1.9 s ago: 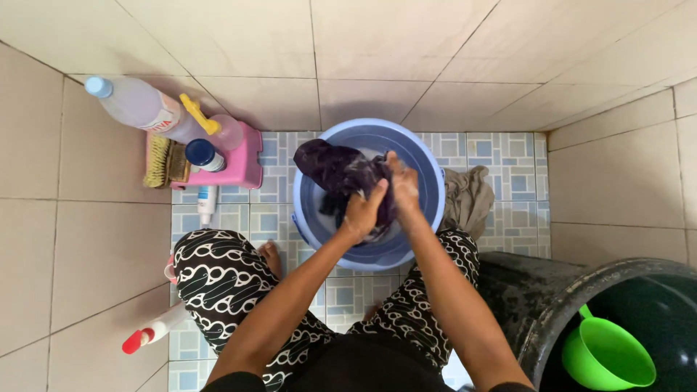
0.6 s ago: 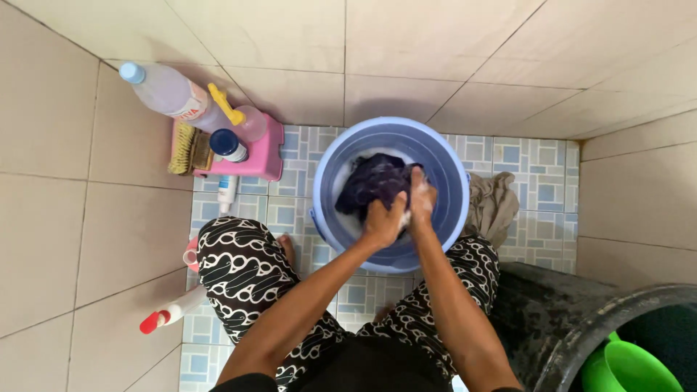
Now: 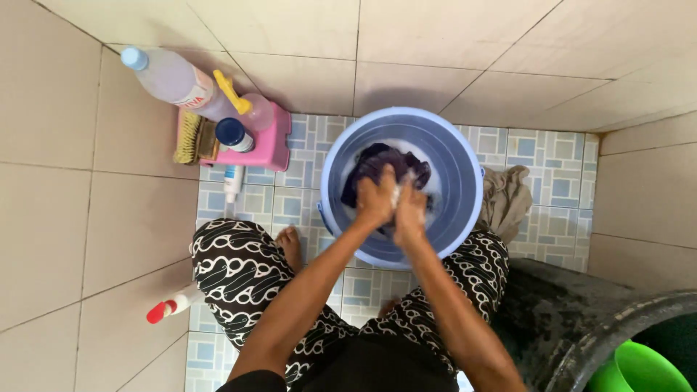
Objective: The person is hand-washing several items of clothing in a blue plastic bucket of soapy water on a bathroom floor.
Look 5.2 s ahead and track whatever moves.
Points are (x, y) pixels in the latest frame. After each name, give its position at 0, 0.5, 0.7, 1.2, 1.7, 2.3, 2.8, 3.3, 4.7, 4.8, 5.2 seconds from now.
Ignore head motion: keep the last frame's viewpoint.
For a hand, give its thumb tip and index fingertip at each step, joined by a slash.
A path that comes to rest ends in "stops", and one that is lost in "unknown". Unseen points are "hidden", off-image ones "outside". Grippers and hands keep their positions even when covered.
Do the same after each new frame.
dark purple garment: (381, 174) (397, 171) (394, 180) (382, 177) (398, 185) (384, 170) (402, 163) (411, 190) (382, 180) (388, 178) (380, 189)
left hand: (396, 171)/(389, 168) (332, 140)/(341, 145) (335, 143)/(341, 151) (400, 173)/(391, 180) (350, 154)/(376, 166) (390, 190)/(399, 195) (394, 188)/(401, 156) (408, 186)/(417, 153) (376, 144)/(367, 146) (389, 164)/(372, 142) (384, 156)/(381, 177)
right hand: (411, 176)/(403, 187) (471, 162)/(460, 165) (461, 176)/(442, 174) (407, 168)/(400, 184) (444, 161)/(427, 160) (395, 196)/(416, 179) (422, 205)/(423, 193) (427, 196)/(425, 179) (414, 194)/(424, 183) (424, 188)/(431, 180) (395, 180)/(394, 191)

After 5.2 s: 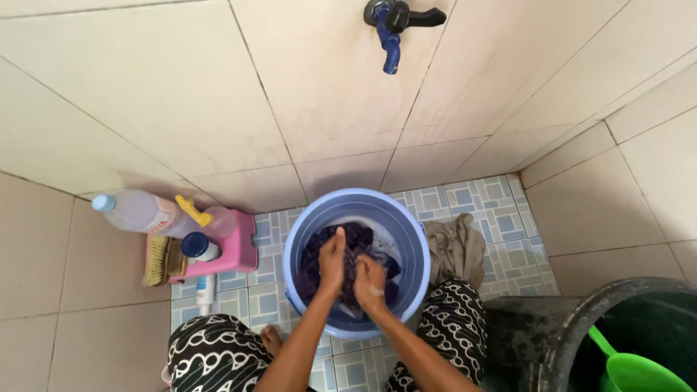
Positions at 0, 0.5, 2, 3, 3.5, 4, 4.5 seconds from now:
dark purple garment: (346, 261) (329, 254) (331, 257) (333, 254) (358, 253) (369, 254) (366, 254)
left hand: (341, 231)/(344, 250) (345, 237)/(346, 258) (336, 220)/(330, 226) (333, 221)/(332, 224) (335, 226)/(325, 244) (350, 243)/(346, 241) (358, 229)/(352, 221)
right hand: (358, 250)/(361, 261) (366, 240)/(364, 261) (354, 256)/(356, 242) (356, 256)/(354, 243) (398, 228)/(380, 222) (416, 232)/(403, 223) (414, 219)/(415, 228)

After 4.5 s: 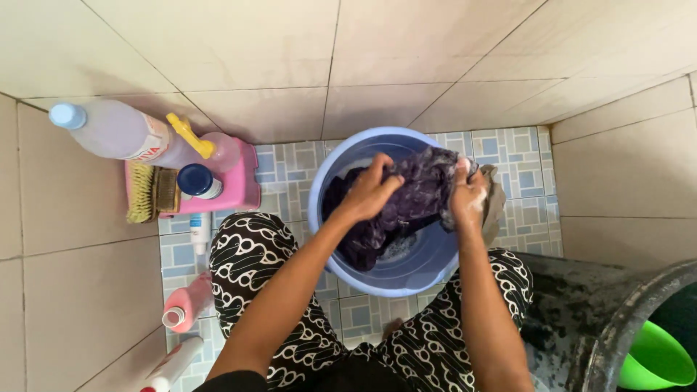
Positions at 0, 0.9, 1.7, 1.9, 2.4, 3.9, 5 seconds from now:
dark purple garment: (401, 201) (360, 203) (411, 206) (396, 215) (425, 179) (417, 207) (366, 209)
left hand: (399, 175)/(389, 164) (410, 192)/(407, 199) (408, 186)/(388, 177) (401, 193)/(394, 167) (404, 192)/(394, 197) (386, 223)/(394, 179) (415, 206)/(397, 203)
right hand: (457, 166)/(454, 176) (411, 176)/(403, 190) (459, 186)/(462, 180) (412, 227)/(424, 191) (494, 143)/(453, 135) (453, 191)/(448, 178) (402, 181)/(399, 205)

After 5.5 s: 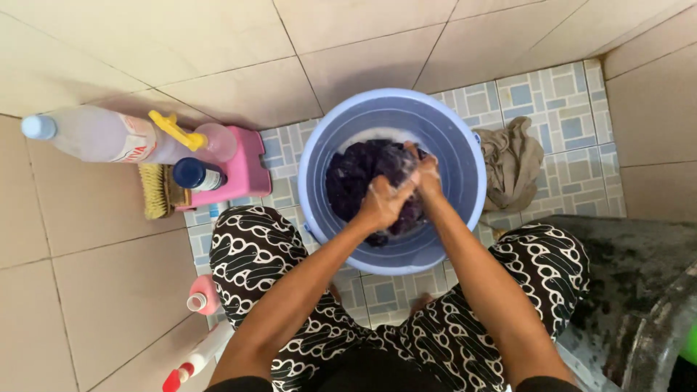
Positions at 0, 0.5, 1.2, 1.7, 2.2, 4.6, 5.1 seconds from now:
dark purple garment: (370, 180) (385, 181) (383, 171) (401, 174) (359, 186) hidden (494, 150)
left hand: (403, 165)/(383, 184) (356, 135)/(341, 150) (401, 177)/(397, 157) (404, 190)/(387, 172) (401, 143)/(404, 163) (368, 133)/(365, 113) (352, 125)/(361, 115)
right hand: (406, 151)/(409, 158) (419, 185)/(443, 137) (437, 175)/(447, 142) (454, 144)/(460, 132) (443, 137)/(426, 162) unknown

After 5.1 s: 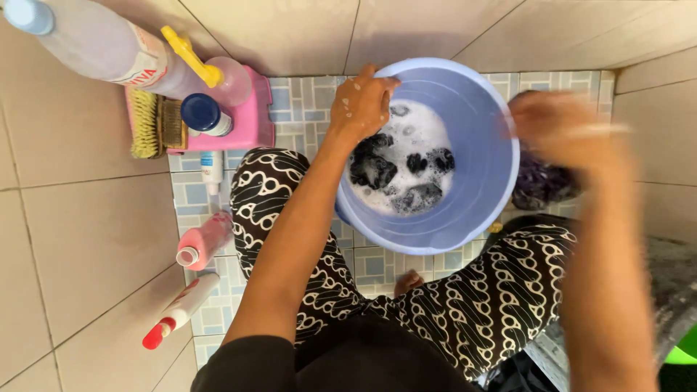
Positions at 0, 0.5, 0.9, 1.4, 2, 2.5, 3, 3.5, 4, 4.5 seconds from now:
black garment: (371, 166) (380, 170) (380, 166) (527, 195) (502, 180) (494, 171) (573, 228) (385, 163) (396, 166) (446, 153)
left hand: (386, 91)/(398, 83) (382, 94)/(395, 85) (384, 100)/(401, 86) (449, 179)/(462, 150) (401, 183)/(398, 163) (382, 104)/(391, 82) (508, 162)/(470, 176) (378, 138)/(385, 128) (379, 160)/(401, 128) (435, 145)/(436, 129)
right hand: (515, 138)/(498, 125) (389, 165)/(388, 161) (402, 173)/(417, 161) (572, 223)/(625, 213) (550, 204)/(563, 191) (549, 228)/(575, 220) (573, 244)/(599, 239) (381, 175)/(369, 151) (397, 167)/(387, 157) (475, 182)/(480, 136)

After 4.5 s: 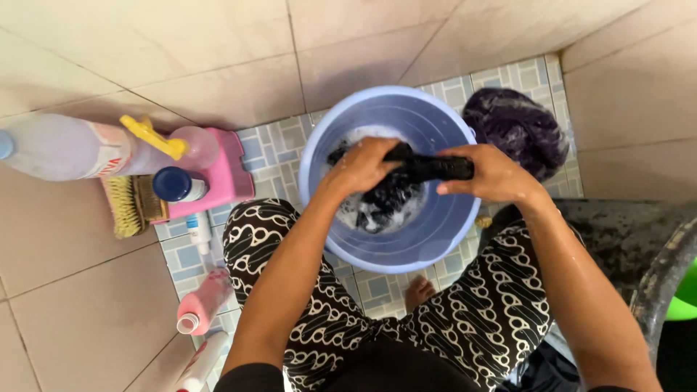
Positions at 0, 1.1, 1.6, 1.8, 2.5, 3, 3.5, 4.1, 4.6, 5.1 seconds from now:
black garment: (408, 174) (391, 183) (400, 189) (393, 185) (414, 173) (425, 158) (406, 197) (420, 187) (412, 172) (409, 179)
left hand: (402, 166)/(399, 152) (385, 143)/(389, 168) (395, 159)/(392, 183) (396, 152)/(381, 155) (393, 156)/(385, 151) (410, 162)/(391, 173) (403, 150)/(403, 170) (423, 167)/(407, 189) (411, 140)/(394, 142) (406, 144)/(407, 167)
right hand: (444, 193)/(439, 151) (406, 157)/(405, 154) (409, 143)/(403, 161) (394, 181)/(405, 184) (445, 187)/(452, 161) (442, 142)/(444, 125) (423, 137)/(418, 160) (428, 127)/(431, 136) (413, 176)/(418, 153) (419, 127)/(413, 145)

